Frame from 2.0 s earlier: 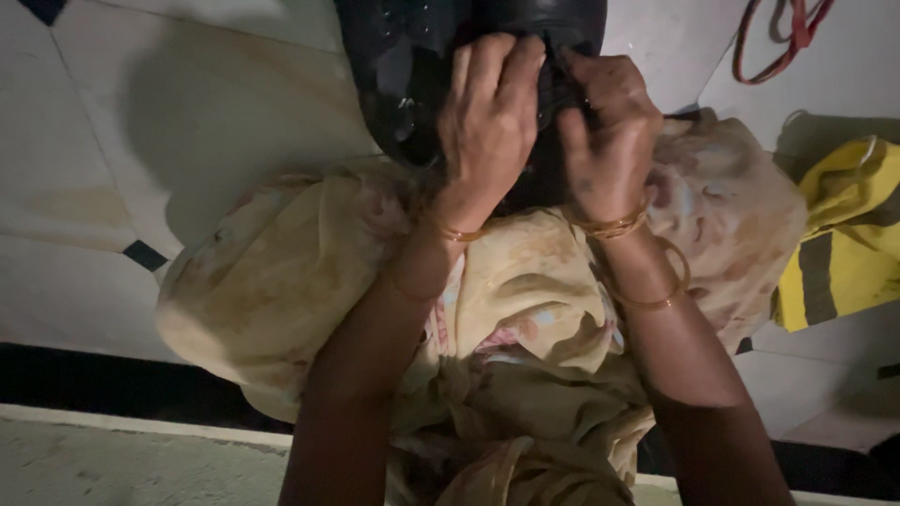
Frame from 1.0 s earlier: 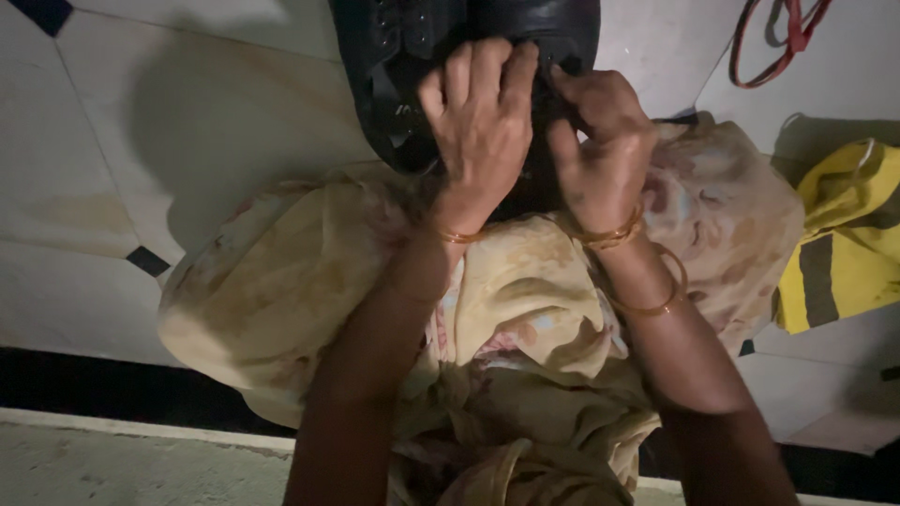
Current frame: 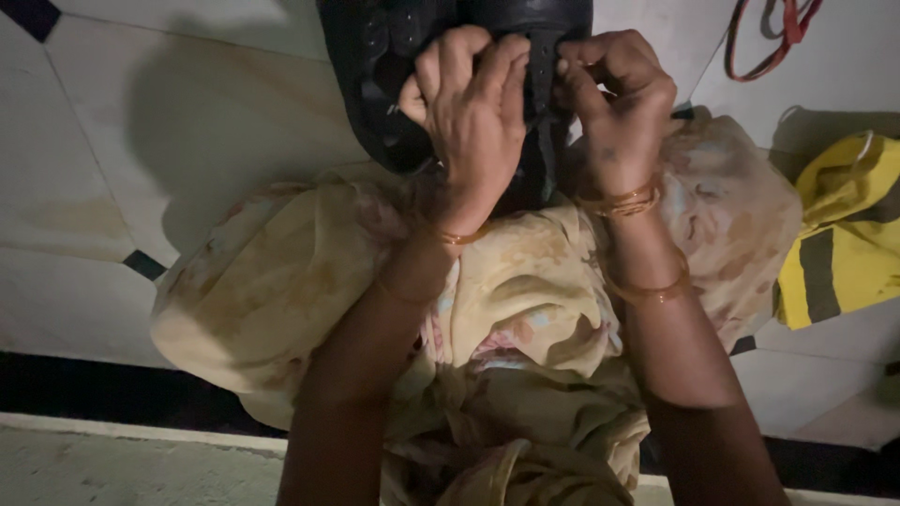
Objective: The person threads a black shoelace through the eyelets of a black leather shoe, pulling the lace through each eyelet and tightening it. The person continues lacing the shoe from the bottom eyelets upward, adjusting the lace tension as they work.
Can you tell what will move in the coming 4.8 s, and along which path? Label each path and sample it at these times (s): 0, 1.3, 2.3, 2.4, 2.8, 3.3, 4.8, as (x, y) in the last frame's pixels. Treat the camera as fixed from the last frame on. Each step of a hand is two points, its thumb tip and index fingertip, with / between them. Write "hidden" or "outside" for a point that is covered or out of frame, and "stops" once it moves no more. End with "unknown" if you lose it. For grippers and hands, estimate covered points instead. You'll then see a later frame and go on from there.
black shoelace: (548, 62) (546, 62) (545, 61) (546, 61) (540, 67) (530, 65) (556, 54)
left hand: (521, 59)/(523, 39) (524, 56)/(526, 38) (514, 72)/(523, 43) (516, 72)/(522, 39) (501, 96)/(509, 57) (483, 100)/(490, 63) (526, 78)/(538, 47)
right hand: (565, 63)/(570, 63) (560, 59)/(571, 53) (566, 55)/(565, 51) (566, 57)/(567, 53) (561, 63)/(559, 52) (524, 91)/(554, 56) (597, 71)/(582, 55)

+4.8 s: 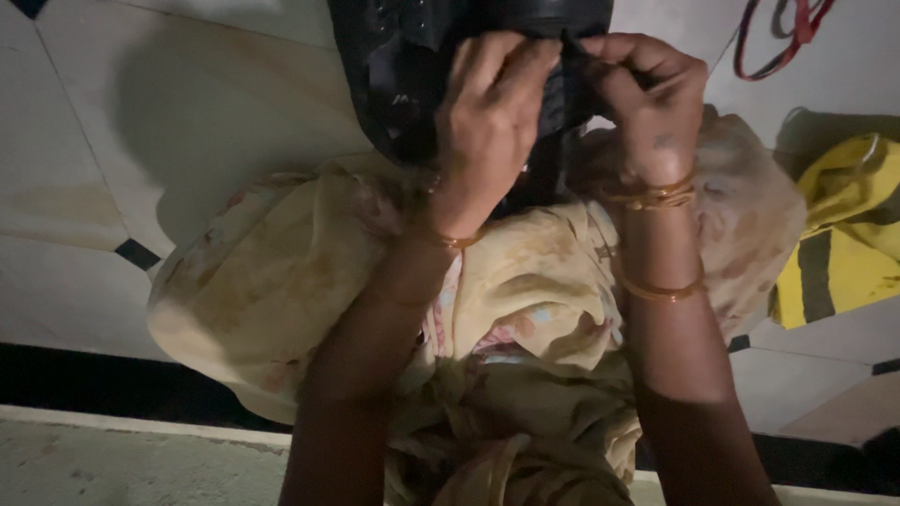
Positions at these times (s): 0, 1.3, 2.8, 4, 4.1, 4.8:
black shoelace: (568, 45) (569, 63) (588, 67) (564, 53) (564, 53) (568, 46)
left hand: (537, 69)/(552, 37) (548, 56)/(554, 33) (554, 55)/(553, 40) (539, 50)/(541, 33) stops
right hand: (608, 65)/(593, 47) (601, 62)/(583, 57) (698, 46)/(662, 53) (595, 69)/(593, 45) (592, 70)/(592, 46) (583, 54)/(591, 45)

